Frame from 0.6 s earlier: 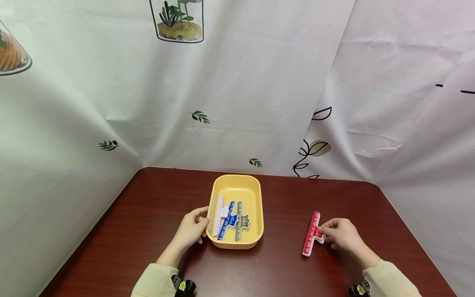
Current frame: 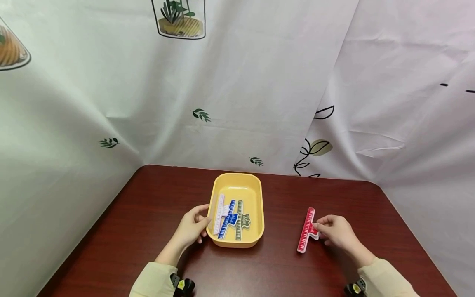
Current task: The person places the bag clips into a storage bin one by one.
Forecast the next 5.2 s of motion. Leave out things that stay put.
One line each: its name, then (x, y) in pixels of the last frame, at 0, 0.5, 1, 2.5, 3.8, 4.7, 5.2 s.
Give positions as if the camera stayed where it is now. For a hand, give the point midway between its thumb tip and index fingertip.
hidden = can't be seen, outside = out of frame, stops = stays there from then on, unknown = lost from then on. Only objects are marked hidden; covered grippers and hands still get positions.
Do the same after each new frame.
red bag clip: (307, 230) (303, 228) (299, 226) (284, 218) (264, 215) (256, 207) (250, 206)
right hand: (315, 229) (310, 227) (306, 224) (289, 214) (266, 210) (257, 202) (251, 201)

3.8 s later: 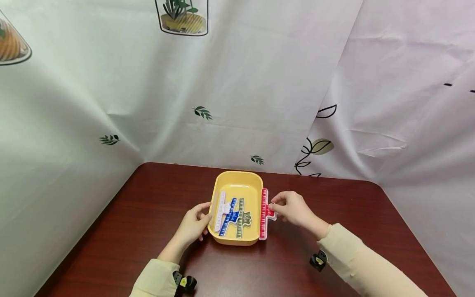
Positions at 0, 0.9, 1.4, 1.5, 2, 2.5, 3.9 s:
red bag clip: (265, 214) (257, 205) (251, 204) (249, 204) (241, 206) (237, 210) (231, 214)
right hand: (268, 208) (258, 201) (252, 199) (251, 200) (244, 203) (239, 207) (237, 209)

